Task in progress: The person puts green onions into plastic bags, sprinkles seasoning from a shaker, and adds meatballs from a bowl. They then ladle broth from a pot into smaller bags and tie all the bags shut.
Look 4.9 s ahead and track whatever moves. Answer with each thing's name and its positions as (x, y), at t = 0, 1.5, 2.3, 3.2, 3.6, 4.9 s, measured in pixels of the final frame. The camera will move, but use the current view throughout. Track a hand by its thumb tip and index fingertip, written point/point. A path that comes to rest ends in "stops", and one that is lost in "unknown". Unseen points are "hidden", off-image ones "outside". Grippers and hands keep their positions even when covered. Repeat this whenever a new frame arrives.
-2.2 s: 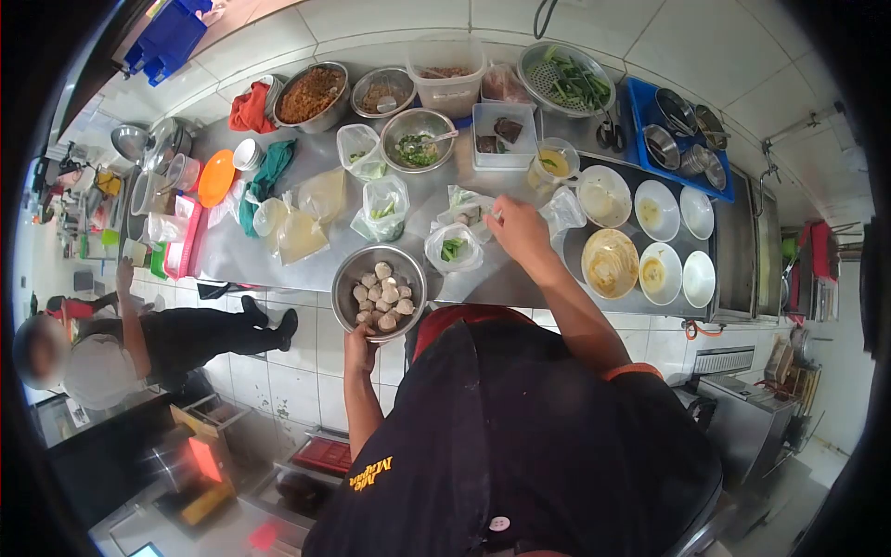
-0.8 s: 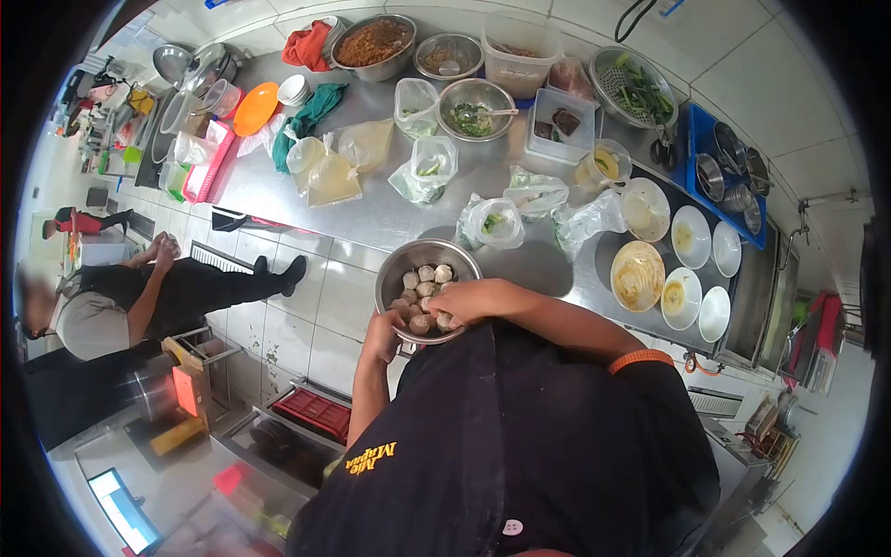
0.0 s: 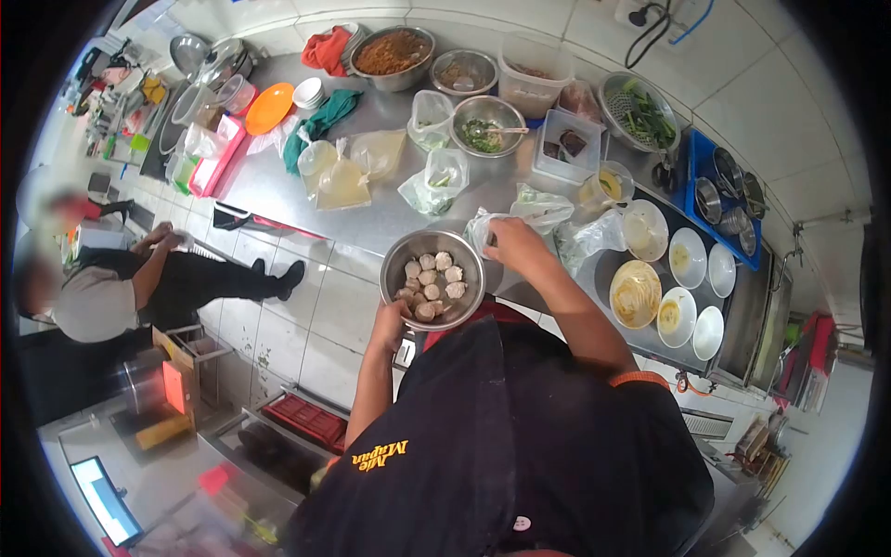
steel bowl of meatballs: (433, 280) (407, 270) (392, 236) (369, 226) (429, 247) (399, 292)
clear plastic bag with green onions: (483, 231) (503, 236) stops
left hand: (406, 308)/(408, 298) (384, 300)/(380, 277) (366, 266)/(365, 241) (342, 256)/(338, 258) (383, 263)/(388, 262) (373, 325)/(386, 313)
right hand: (490, 249)/(493, 233) (438, 188)/(445, 170) (404, 235)/(404, 228) (422, 116)/(426, 114) (428, 269)/(422, 260) (638, 220)/(634, 208)

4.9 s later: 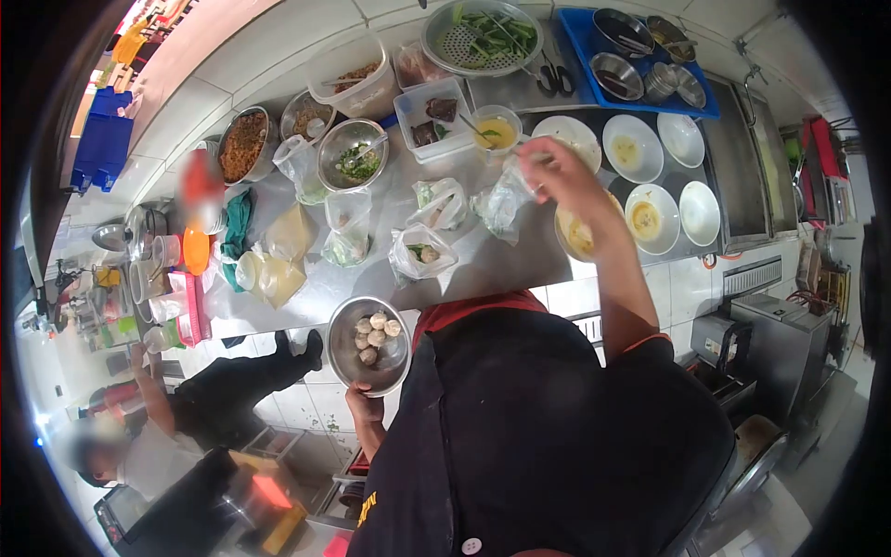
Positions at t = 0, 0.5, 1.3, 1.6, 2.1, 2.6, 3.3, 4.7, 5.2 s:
steel bowl of meatballs: (369, 345) (360, 331) (199, 295) (160, 243) (176, 204) stops
steel lid with black knob: (145, 227) (145, 227) (145, 227) (145, 227) (145, 227) (145, 227) (101, 236) (228, 307) (228, 307)
steel steamer basket of meatballs with black handles: hidden hidden (149, 238) (149, 238) (149, 238) (149, 238) (149, 236) (153, 268) (293, 339)
clear plastic bag with green onions: (504, 199) (493, 206) (480, 225) stops
left hand: (363, 384)/(371, 366) (357, 370)/(362, 349) (201, 332)/(210, 314) (166, 260)/(167, 256) (175, 211)/(176, 220) (117, 243)/(112, 239) (82, 255)/(81, 256) (149, 327)/(163, 301) (244, 348)/(275, 326)
right hand: (525, 168)/(518, 154) (496, 221)/(495, 201) (381, 236)/(367, 222) (318, 221)/(317, 213) (207, 272)/(214, 258) (154, 231)/(154, 227) (147, 225)/(151, 227) (168, 287)/(172, 268) (357, 399)/(346, 350)

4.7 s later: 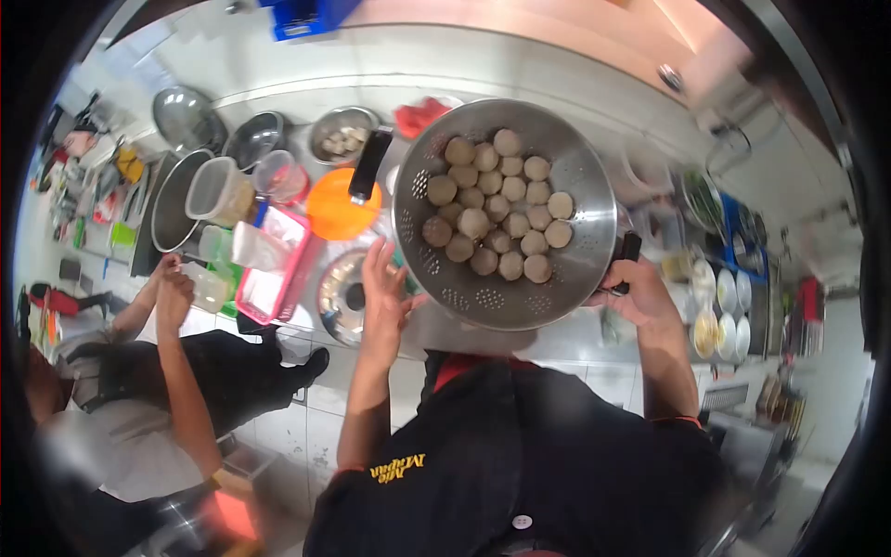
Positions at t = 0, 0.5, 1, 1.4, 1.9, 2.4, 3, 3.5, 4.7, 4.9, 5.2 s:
steel steamer basket of meatballs with black handles: (504, 214) (624, 365) (590, 370) (571, 381) (567, 371) (564, 373) (573, 380) (580, 363) (576, 357) stops
clear plastic bag with green onions: (624, 310) (624, 310) (624, 310) (624, 310) (624, 310) (606, 309) (635, 308) (642, 318) stops
clear plastic bag with green onions: (699, 319) (699, 319) (699, 319) (699, 319) (699, 319) (699, 319) (699, 319) (699, 319) (680, 302) stops
left hand: (391, 287)/(386, 254) (570, 366)/(574, 349) (565, 408)/(566, 380) (552, 416)/(550, 386) (545, 409)/(544, 384) (557, 421)/(544, 401) (572, 425)/(554, 404) (572, 409)/(556, 389) (572, 401)/(560, 379) stops
right hand: (609, 275)/(588, 250) (668, 411)/(658, 378) (640, 397)/(640, 384) (578, 382)/(576, 374) (600, 380)/(598, 376) (632, 324)/(630, 313) (655, 328)/(665, 309) (601, 368)/(588, 366) (702, 306)/(701, 303) (695, 305)/(693, 304) (693, 309)/(697, 308)

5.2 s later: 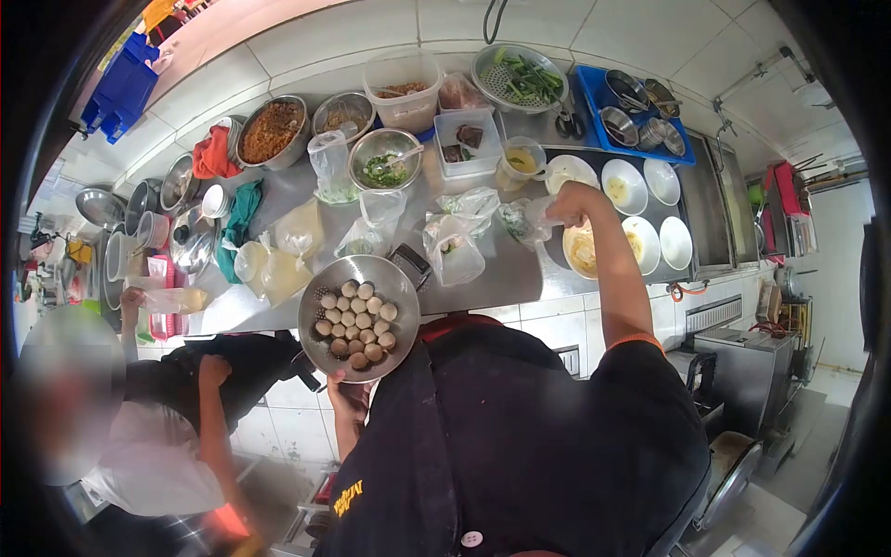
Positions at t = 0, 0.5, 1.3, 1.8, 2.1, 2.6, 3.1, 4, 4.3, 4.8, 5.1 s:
steel steamer basket of meatballs with black handles: (359, 319) (352, 318) (345, 316) (349, 314) (349, 313) (349, 312) (348, 309) (340, 309) stops
clear plastic bag with green onions: (529, 219) (524, 223) (531, 215) (513, 221) (419, 258) stops
left hand: (340, 370)/(347, 347) (327, 366)/(337, 345) (318, 364)/(329, 342) (324, 363)/(334, 345) (330, 366)/(338, 345) (328, 364)/(326, 340) (326, 359)/(332, 344) (322, 359)/(335, 339) stops
right hand: (546, 219)/(560, 217) (531, 200)/(548, 208) (573, 185)/(578, 187) (552, 183)/(549, 167) (370, 316)/(351, 305) (368, 308)/(363, 295) (465, 192)/(455, 180) (463, 218)/(468, 208) (462, 234)/(467, 225) (468, 217)/(484, 205) (469, 208)/(480, 205)

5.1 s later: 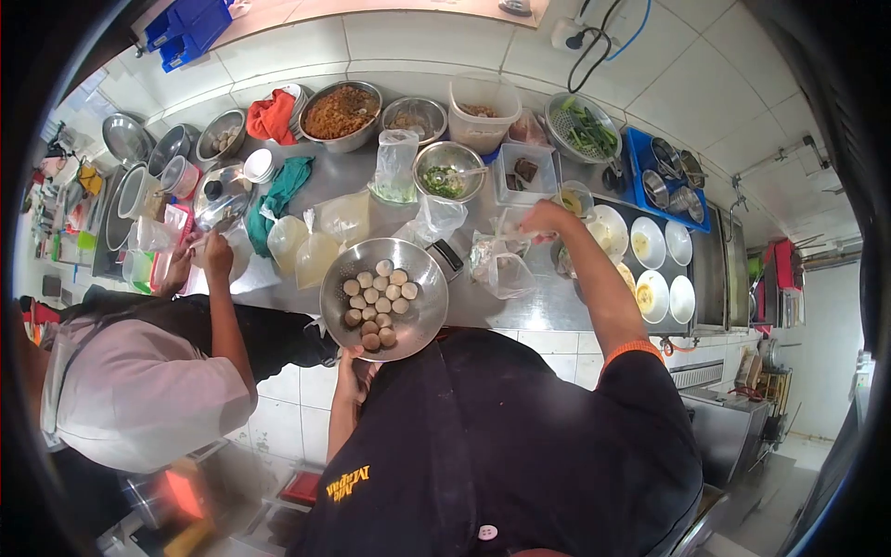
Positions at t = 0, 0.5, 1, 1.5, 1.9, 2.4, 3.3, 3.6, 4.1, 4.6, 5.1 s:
clear plastic bag with green onions: (515, 224) (520, 226) (512, 230) (522, 236) (525, 235) (524, 237) (536, 234) (550, 232) (542, 234) (563, 242) (552, 240)
round pale meatball: hidden hidden hidden (512, 233) (515, 233) (508, 231) (493, 227) (493, 227) (493, 227) (497, 216) hidden
right hand: (521, 234)/(530, 234) (517, 207)/(522, 210) (504, 243)/(505, 225) (519, 242)/(522, 231) (528, 244)/(530, 242) (521, 242)/(524, 238) (560, 228)/(560, 224) (572, 204)/(571, 200) (549, 206)/(551, 205) (488, 219)/(491, 210) (573, 245)/(567, 243)

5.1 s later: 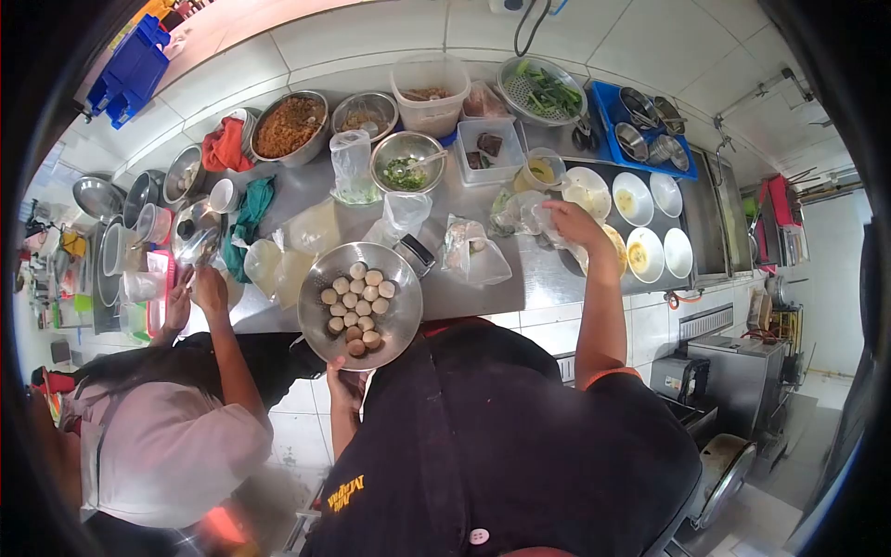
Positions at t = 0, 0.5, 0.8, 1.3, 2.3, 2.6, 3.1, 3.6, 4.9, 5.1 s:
clear plastic bag with green onions: (400, 219) (400, 219) (400, 219) (400, 219) (400, 219) (400, 219) (393, 224) (415, 222) (425, 207) (425, 207)
right hand: (548, 217)/(542, 215) (545, 204)/(535, 200) (539, 207)/(536, 203) (539, 202)/(549, 189) (384, 291)/(380, 286) (399, 202)/(394, 187) (389, 235)/(396, 223) (414, 226)/(426, 206) (394, 334)/(397, 330) (385, 323)/(383, 321)

